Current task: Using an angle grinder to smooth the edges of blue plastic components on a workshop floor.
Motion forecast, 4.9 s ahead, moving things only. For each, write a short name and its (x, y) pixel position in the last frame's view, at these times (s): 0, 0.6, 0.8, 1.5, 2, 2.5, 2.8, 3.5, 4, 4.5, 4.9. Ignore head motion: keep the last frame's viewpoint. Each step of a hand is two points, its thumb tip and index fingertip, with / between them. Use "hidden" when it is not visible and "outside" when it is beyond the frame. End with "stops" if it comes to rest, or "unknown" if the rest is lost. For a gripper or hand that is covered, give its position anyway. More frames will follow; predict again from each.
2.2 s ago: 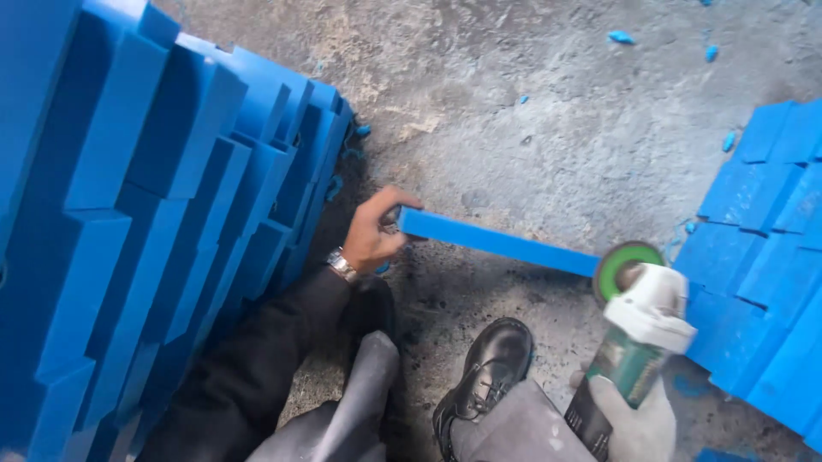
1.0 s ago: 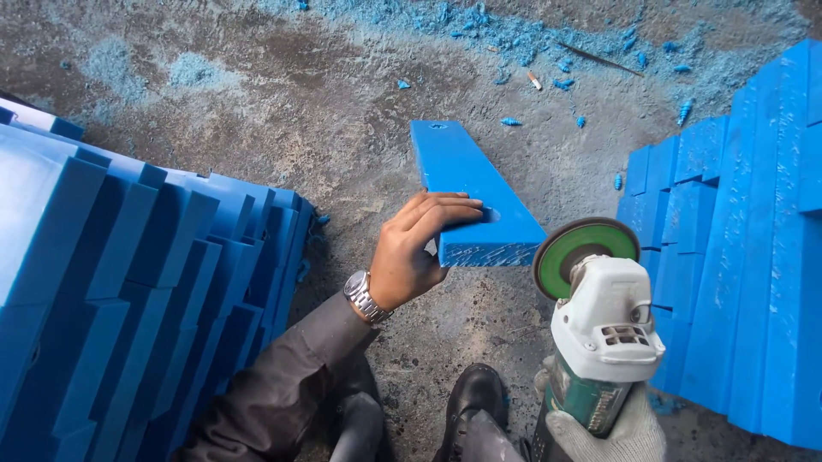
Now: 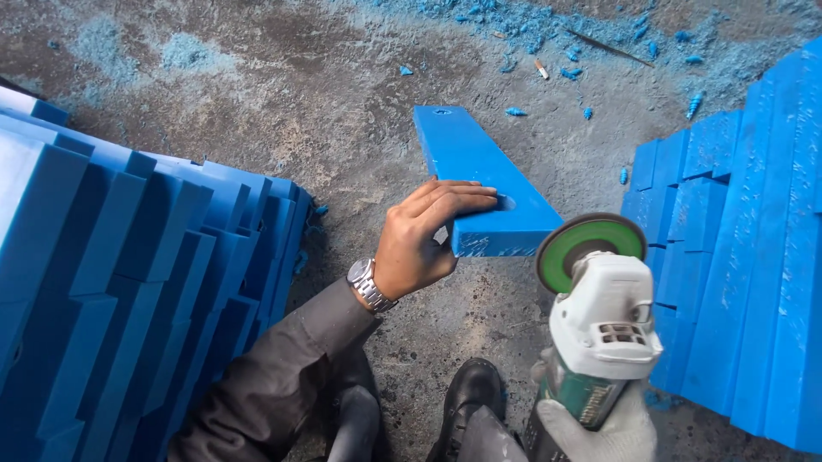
angle grinder with green disc: (598, 339) (569, 337) (561, 333) (554, 336) (587, 342) (624, 358) (613, 358) (630, 351) (625, 362) (497, 335) (618, 353)
blue plastic bar with two holes: (483, 177) (485, 168) (484, 166) (488, 167) (482, 175) (455, 234) (473, 242) (465, 272) (465, 292) stops
left hand: (473, 230)/(491, 202) (477, 220)/(498, 196) (481, 224)/(506, 199) (496, 238)/(511, 205) (471, 227)/(493, 199) (457, 326)/(466, 323) (452, 353)/(473, 356) (489, 277)/(487, 267) (399, 294)/(403, 271) (384, 293)/(396, 275) (392, 297)/(396, 278)
right hand: (544, 415)/(596, 345) (524, 415)/(577, 367) (519, 415)/(575, 377) (518, 420)/(571, 377) (542, 420)/(592, 346) (588, 416)/(616, 366) (584, 412)/(605, 373) (603, 404)/(621, 365) (593, 397)/(630, 367) (490, 394)/(523, 342) (582, 385)/(608, 359)

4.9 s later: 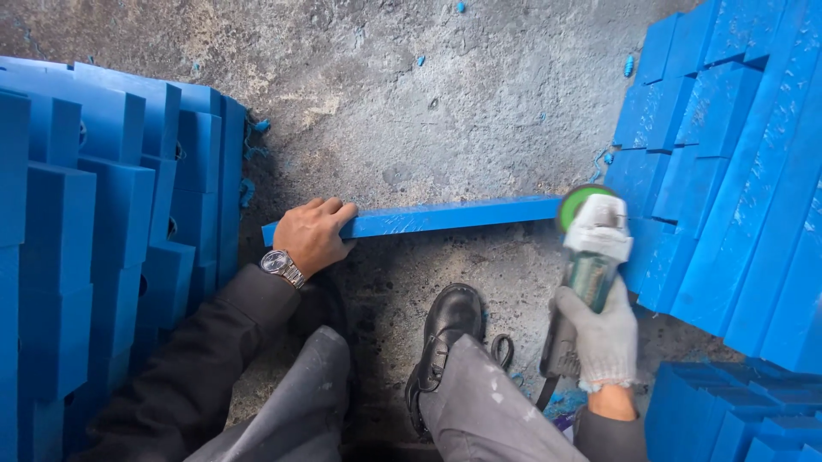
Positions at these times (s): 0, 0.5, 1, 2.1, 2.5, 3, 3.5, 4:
angle grinder with green disc: (592, 259) (596, 260) (506, 246) (577, 260) (461, 270) (518, 258) (396, 273) (425, 273)
blue plastic bar with two holes: (424, 218) (422, 215) (421, 218) (440, 216) (442, 220) (470, 215) (478, 208) (483, 207)
left hand: (348, 234)/(347, 212) (346, 232)/(344, 212) (345, 236)/(344, 214) (336, 234)/(334, 216) (326, 241)/(326, 219) (344, 260)/(349, 227) stops
right hand: (555, 297)/(582, 266) (568, 305)/(584, 277) (486, 306)/(516, 260) (542, 306)/(570, 277) (467, 339)/(481, 286) (510, 302)/(507, 274) (404, 320)/(417, 290) (427, 324)/(441, 297)

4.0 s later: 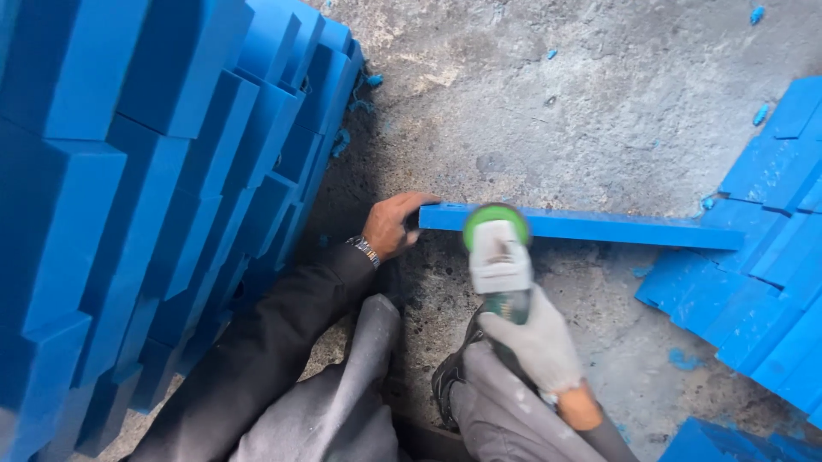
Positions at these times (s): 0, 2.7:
angle grinder with green disc: (501, 272) (775, 427)
blue plastic bar with two holes: (578, 227) (690, 147)
left hand: (414, 228)/(435, 201) (603, 228)/(686, 185)
right hand: (490, 323)/(505, 300) outside/(788, 344)

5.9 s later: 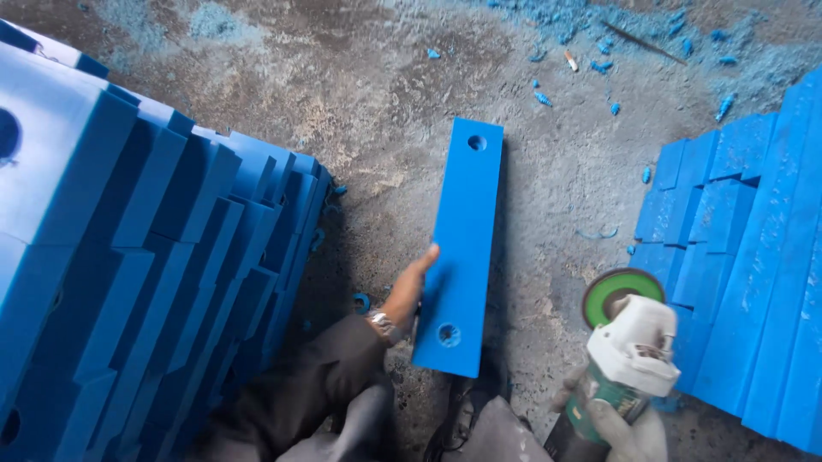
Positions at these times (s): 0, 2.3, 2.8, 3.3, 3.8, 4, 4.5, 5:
angle grinder with green disc: (624, 362) (549, 323) (584, 387) (567, 405) (561, 403) (565, 401) (576, 395) (606, 428)
left hand: (434, 248)/(438, 253) outside (692, 378)/(663, 339) outside outside outside outside (567, 270)/(581, 239)
right hand: (594, 410)/(606, 353) (460, 389)/(482, 366) (547, 425)/(555, 400) (534, 427)/(546, 400) (544, 419)/(552, 400) (543, 428)/(547, 409) (548, 435)/(551, 404) outside/(560, 439)

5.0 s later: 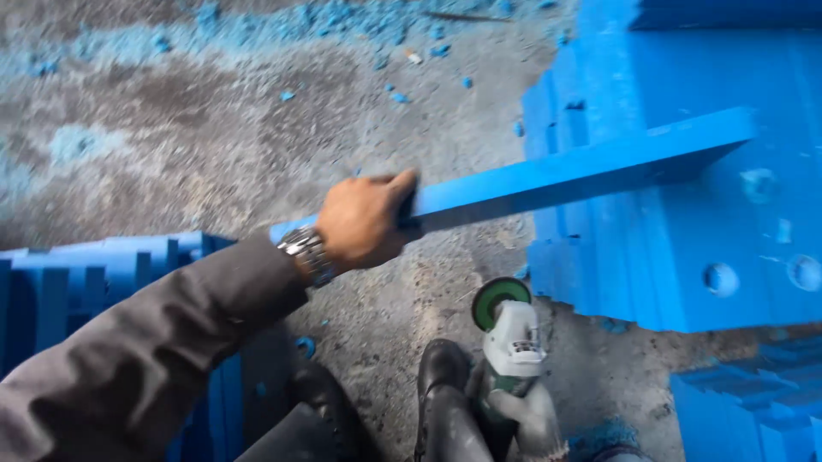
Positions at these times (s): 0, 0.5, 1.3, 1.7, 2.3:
angle grinder with green disc: (511, 346) (515, 366) (515, 337) (435, 334) (437, 337)
blue plastic bar with two holes: (527, 190) (352, 293) (341, 304) (348, 306) (349, 300)
left hand: (409, 227)/(404, 197) (319, 327)/(314, 307) (327, 317)/(331, 304) (334, 325)/(335, 309) (331, 319)/(335, 302)
right hand: (493, 397)/(480, 373) (500, 402)/(492, 390) (505, 353)/(505, 349) (416, 373)/(440, 359) (435, 371)/(444, 363)

